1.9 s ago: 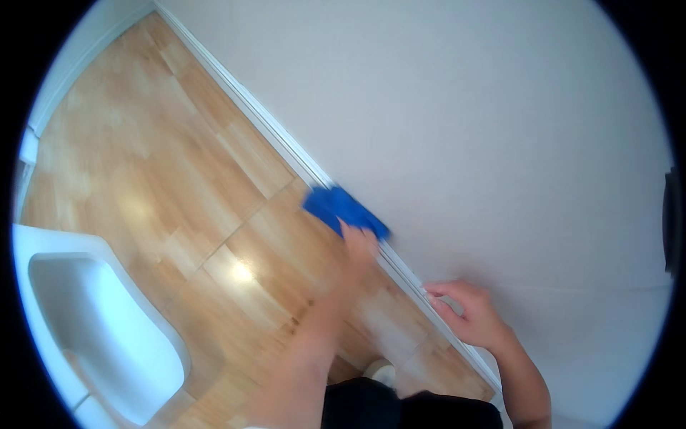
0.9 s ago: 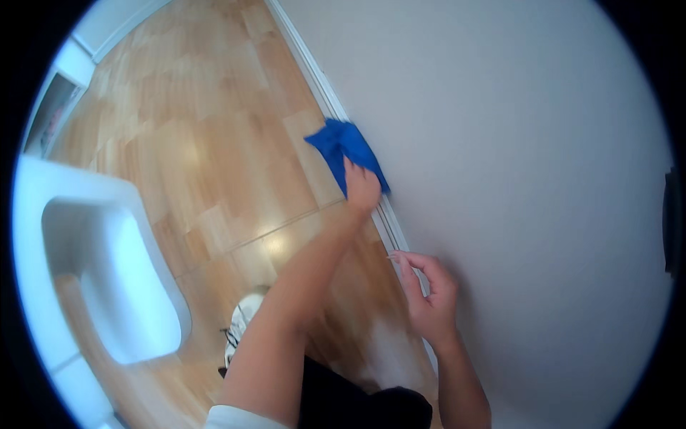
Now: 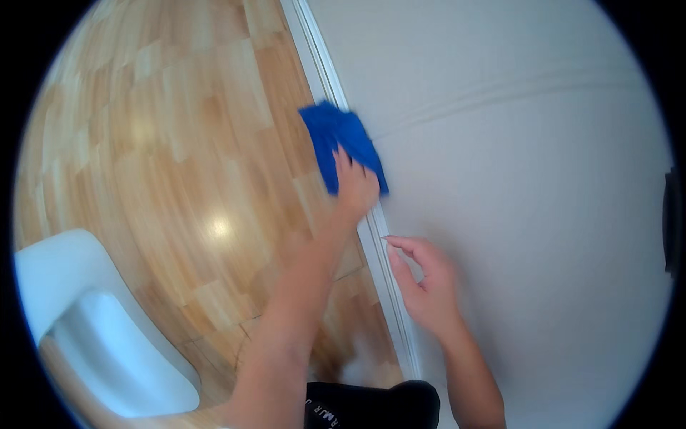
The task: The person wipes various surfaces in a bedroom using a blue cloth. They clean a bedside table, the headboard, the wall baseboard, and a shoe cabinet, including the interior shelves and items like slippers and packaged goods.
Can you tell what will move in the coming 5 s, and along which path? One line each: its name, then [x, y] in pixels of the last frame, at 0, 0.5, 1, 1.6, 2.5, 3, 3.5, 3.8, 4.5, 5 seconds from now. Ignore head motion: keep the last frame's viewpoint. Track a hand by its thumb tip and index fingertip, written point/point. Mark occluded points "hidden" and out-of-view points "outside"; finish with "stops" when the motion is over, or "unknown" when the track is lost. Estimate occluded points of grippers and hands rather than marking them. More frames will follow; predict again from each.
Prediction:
blue cloth: [341, 139] [308, 77] [308, 30] [302, 57] outside outside outside outside [282, 2] outside
left hand: [363, 166]/[354, 140] [336, 95]/[328, 82] [331, 41]/[329, 34] [323, 67]/[319, 68] outside outside outside outside [298, 13]/outside outside
right hand: [392, 251]/[392, 236] [321, 85]/[330, 71] [336, 35]/[338, 32] [333, 17]/[328, 17] outside outside outside outside outside outside

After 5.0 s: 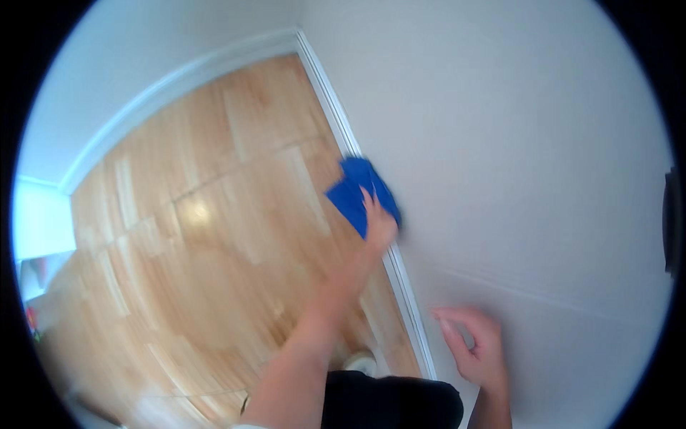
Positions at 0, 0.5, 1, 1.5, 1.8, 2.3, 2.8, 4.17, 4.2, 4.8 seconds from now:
blue cloth: [361, 190] [356, 182] [326, 95] [331, 82] [316, 21] [334, 54] [106, 55] [247, 21] [233, 24] [206, 43]
left hand: [383, 208]/[373, 182] [376, 177]/[369, 166] [353, 96]/[343, 86] [356, 95]/[353, 73] [337, 27]/[333, 18] [311, 32]/[325, 43] [85, 47]/[116, 46] [129, 78]/[135, 83] [123, 84]/[129, 89] [114, 108]/[120, 110]
right hand: [445, 324]/[439, 306] [442, 308]/[435, 292] [414, 246]/[414, 218] [387, 92]/[380, 75] [391, 94]/[384, 82] [355, 56]/[351, 68] [180, 18]/[145, 56] outside/[269, 5] [231, 1]/[254, 8] [230, 5]/[242, 31]

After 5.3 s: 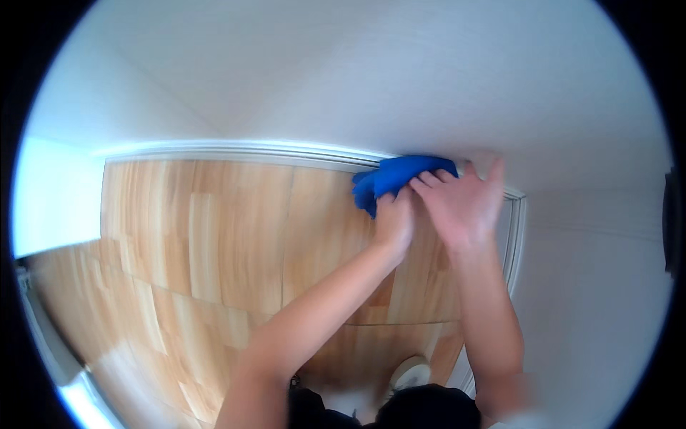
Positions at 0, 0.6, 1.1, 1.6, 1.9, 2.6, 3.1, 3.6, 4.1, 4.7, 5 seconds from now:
blue cloth: [399, 176] [356, 175] [345, 182] [362, 156] [338, 149] [238, 130] [203, 144] [240, 150] [203, 146] [145, 143] [125, 146]
left hand: [406, 184]/[405, 180] [382, 181]/[361, 168] [389, 182]/[369, 170] [406, 174]/[388, 147] [378, 143]/[352, 126] [270, 119]/[246, 129] [225, 134]/[223, 138] [252, 140]/[235, 136] [204, 132]/[192, 134] [154, 130]/[144, 133] [128, 138]/[122, 141]
right hand: [500, 158]/[462, 164] [403, 174]/[407, 177] [396, 196]/[404, 179] [431, 190]/[454, 157] [444, 202]/[473, 171] [344, 198]/[343, 198] [288, 201]/[285, 208] [253, 145]/[251, 155] [236, 158]/[237, 179] [157, 146]/[166, 157] [151, 152]/[159, 160]

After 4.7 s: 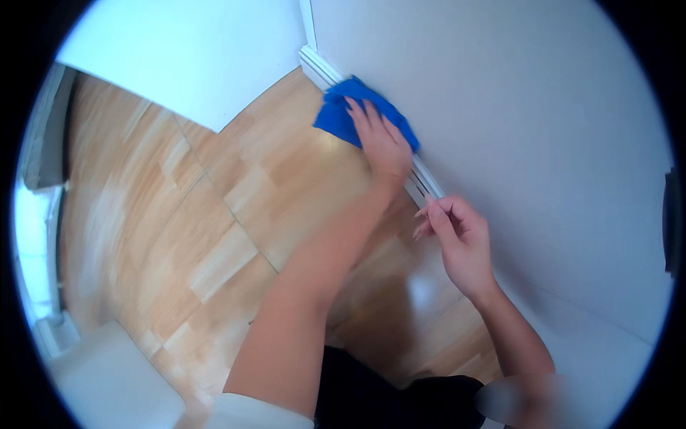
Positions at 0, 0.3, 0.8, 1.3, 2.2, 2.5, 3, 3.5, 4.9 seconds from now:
blue cloth: [359, 114] [310, 70] [317, 96] [350, 146] [170, 208] [85, 259] hidden hidden hidden
left hand: [384, 117]/[363, 100] [323, 67]/[309, 58] [338, 94]/[323, 84] [352, 142]/[355, 146] [129, 199]/[169, 168] [58, 263]/[77, 231] unknown
right hand: [432, 207]/[426, 220] [396, 173]/[393, 185] [356, 176]/[358, 180] [366, 187]/[368, 187] [230, 112]/[217, 163] [99, 166]/[117, 179] unknown

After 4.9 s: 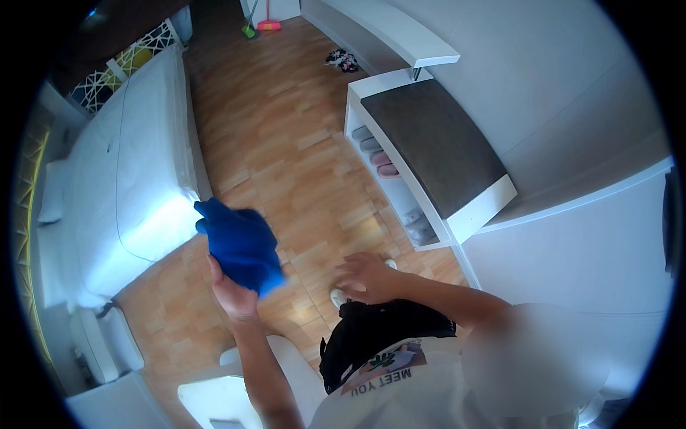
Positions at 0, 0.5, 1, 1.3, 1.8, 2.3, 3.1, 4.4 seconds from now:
blue cloth: [241, 247] [289, 215] [322, 145] [359, 165] [430, 162] [456, 218] [465, 228] [458, 230]
left hand: [210, 257]/[226, 233] [235, 193]/[265, 176] [287, 126]/[307, 138] [341, 143]/[334, 138] [412, 143]/[419, 139] [459, 193]/[462, 193] [459, 215]/[468, 209] [460, 233]/[464, 225]
right hand: [345, 289]/[339, 281] [336, 183]/[309, 208] [361, 133]/[344, 144] [386, 163]/[393, 161] [451, 192]/[451, 196] [467, 248]/[463, 252] [470, 230]/[471, 236] [460, 227]/[461, 225]

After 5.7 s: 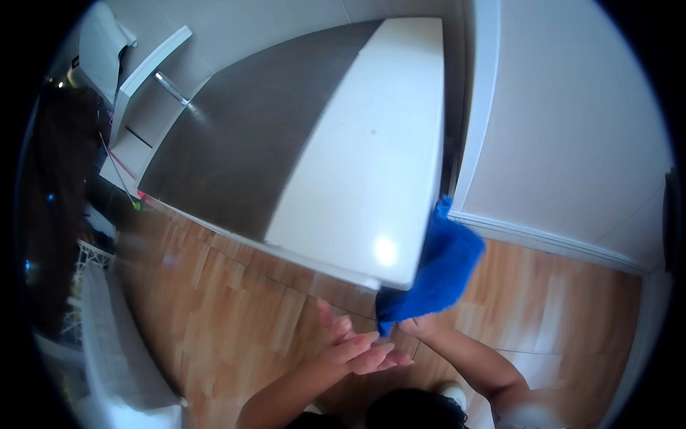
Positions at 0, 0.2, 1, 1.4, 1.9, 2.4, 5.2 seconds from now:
blue cloth: [437, 268] [463, 269] [246, 223] [301, 243] [170, 222] [161, 208] [258, 291]
left hand: [407, 359]/[388, 343] [367, 349]/[351, 346] [251, 326]/[235, 322] [240, 315]/[234, 300] [179, 236]/[189, 217] [148, 206]/[150, 208] [263, 293]/[273, 286]
right hand: [391, 299]/[389, 281] [395, 292]/[395, 276] [257, 255]/[232, 240] [309, 274]/[298, 264] [167, 239]/[153, 226] [164, 239]/[160, 225] [286, 304]/[284, 290]

